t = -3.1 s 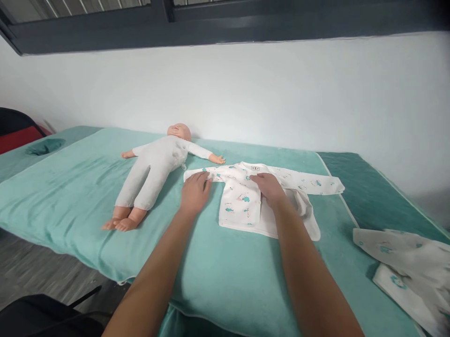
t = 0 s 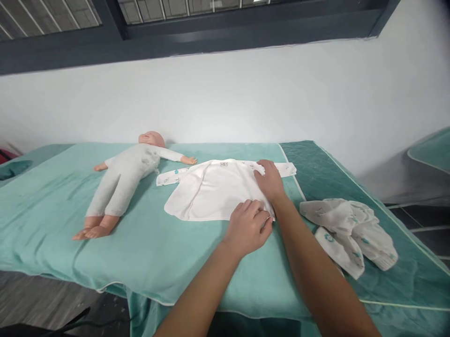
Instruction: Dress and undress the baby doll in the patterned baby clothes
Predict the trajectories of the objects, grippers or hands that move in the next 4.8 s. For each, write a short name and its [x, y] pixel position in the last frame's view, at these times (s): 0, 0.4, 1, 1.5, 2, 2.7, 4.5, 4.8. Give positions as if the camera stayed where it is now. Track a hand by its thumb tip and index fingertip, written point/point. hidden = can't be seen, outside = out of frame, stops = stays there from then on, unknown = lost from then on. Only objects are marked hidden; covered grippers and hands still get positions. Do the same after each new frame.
baby doll: [131, 165] [131, 165] [131, 165] [131, 165] [131, 165] [131, 165] [224, 185] [227, 183]
patterned baby shirt: [222, 191] [223, 191] [223, 190] [223, 190] [222, 191] [213, 194] stops
left hand: [271, 219]/[268, 221] [264, 213]/[266, 216] [264, 213]/[268, 208] [271, 217]/[269, 216] [274, 223]/[275, 223] [219, 215]/[228, 223] [211, 190]/[218, 181] [212, 183]/[216, 180]
right hand: [257, 172]/[255, 164] [263, 172]/[261, 171] [263, 177]/[264, 178] [264, 180]/[264, 180] [259, 171]/[256, 170] [231, 188]/[232, 177] [220, 147]/[235, 137] [222, 150]/[236, 134]

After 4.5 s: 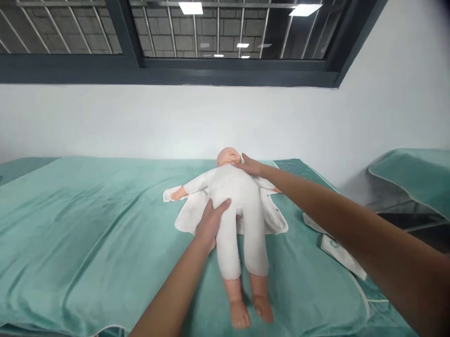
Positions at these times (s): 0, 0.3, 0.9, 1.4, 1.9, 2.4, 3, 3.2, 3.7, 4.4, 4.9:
baby doll: [237, 198] [238, 197] [240, 197] [245, 195] [246, 194] [245, 194] [243, 195] [244, 195] [243, 195] [228, 193] [229, 199]
patterned baby shirt: [232, 206] [232, 206] [215, 213] [219, 210] [216, 207] [215, 208] [214, 209] [215, 209] [215, 204] [212, 193] [229, 199]
left hand: [235, 202]/[233, 194] [231, 195]/[229, 193] [214, 196]/[214, 200] [193, 189]/[193, 192] [188, 188]/[185, 189] [187, 186]/[187, 192] [200, 187]/[202, 191] [194, 187]/[195, 188] [201, 188]/[198, 187] [216, 164]/[212, 166] [238, 179]/[236, 181]
right hand: [231, 163]/[240, 154] [231, 166]/[241, 152] [195, 192]/[198, 187] [195, 188]/[203, 186] [199, 188]/[210, 186] [201, 190]/[213, 189] [203, 188]/[207, 187] [205, 181]/[207, 179] [259, 174]/[259, 175] [247, 177]/[245, 169] [245, 186]/[242, 175]

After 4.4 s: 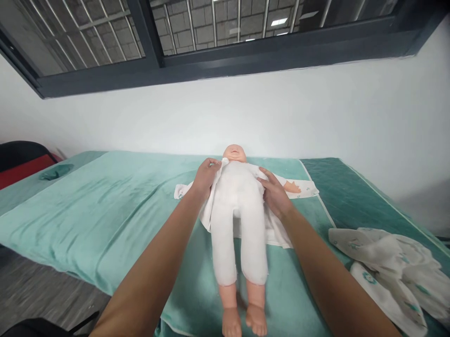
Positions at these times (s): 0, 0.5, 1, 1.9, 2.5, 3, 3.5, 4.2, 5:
baby doll: [237, 194] [238, 200] [236, 199] [234, 194] [227, 196] [227, 197] [234, 202] stops
patterned baby shirt: [214, 194] [228, 203] [227, 198] [246, 201] [254, 204] [245, 201] [235, 198] [230, 197] [230, 199]
left hand: [223, 163]/[219, 165] [242, 182]/[241, 183] [178, 197]/[176, 185] [276, 184]/[279, 179] [255, 176]/[262, 175] [260, 183]/[261, 177] [233, 164]/[235, 164] [205, 223]/[211, 222] [201, 210]/[204, 208]
right hand: [258, 179]/[258, 168] [255, 188]/[255, 175] [254, 186]/[256, 176] [307, 175]/[311, 173] [287, 175]/[292, 180] unknown

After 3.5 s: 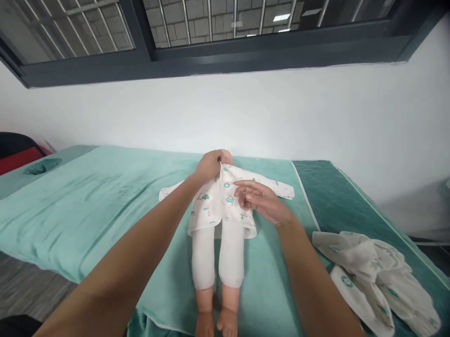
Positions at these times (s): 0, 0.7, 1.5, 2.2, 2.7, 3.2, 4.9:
baby doll: [221, 204] [221, 204] [221, 204] [228, 192] stops
patterned baby shirt: [222, 200] [217, 201] [216, 202] [220, 191] [221, 192] [208, 191] [208, 191]
patterned baby pants: [373, 275] [373, 275] [373, 275] [373, 275] [373, 275] [373, 275] [240, 228]
left hand: [221, 166]/[223, 166] [190, 226]/[197, 225] [186, 213]/[190, 210] [207, 186]/[213, 181] [206, 184]/[213, 180] [191, 180]/[202, 176] [164, 252]/[176, 244]
right hand: [246, 197]/[235, 186] [242, 239]/[246, 246] [257, 236]/[258, 222] [244, 197]/[242, 184] [258, 189]/[246, 186] [308, 189]/[298, 183] [216, 258]/[227, 254]

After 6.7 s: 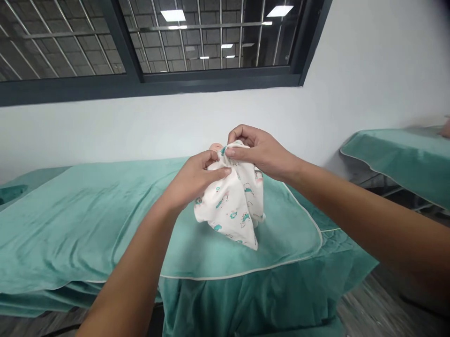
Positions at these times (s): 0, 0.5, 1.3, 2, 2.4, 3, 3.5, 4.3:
baby doll: [216, 147] [216, 147] [216, 147] [216, 147] [216, 147] [216, 147] [216, 147] [221, 177]
patterned baby pants: [233, 197] [233, 195] [233, 199] [235, 203] [225, 212] [224, 206] [229, 207] [234, 242]
left hand: [233, 171]/[228, 166] [240, 157]/[228, 157] [224, 157]/[222, 150] [239, 184]/[239, 179] [233, 180]/[234, 179] [224, 172]/[229, 170] [226, 175]/[232, 171] [241, 213]/[240, 220]
right hand: [225, 154]/[232, 148] [223, 141]/[236, 145] [238, 140]/[235, 157] [238, 151]/[231, 162] [229, 177]/[224, 182] [231, 177]/[224, 179] [241, 178]/[231, 180] [241, 222]/[240, 223]

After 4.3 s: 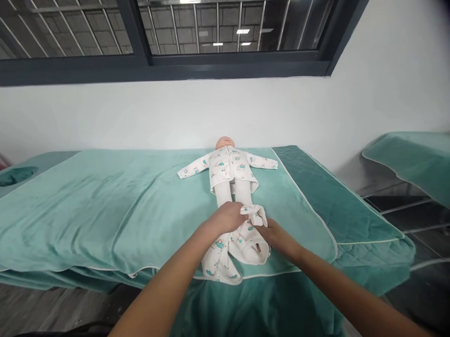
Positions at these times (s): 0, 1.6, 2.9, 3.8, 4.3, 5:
baby doll: [231, 175] hidden [234, 165] stops
patterned baby pants: [238, 243] [243, 202] [234, 194] [232, 201] [238, 194] [238, 193]
left hand: [250, 216]/[247, 222] [252, 186]/[250, 181] [231, 186]/[231, 179] [225, 182]/[222, 183] [234, 191]/[231, 180] [228, 187]/[229, 182]

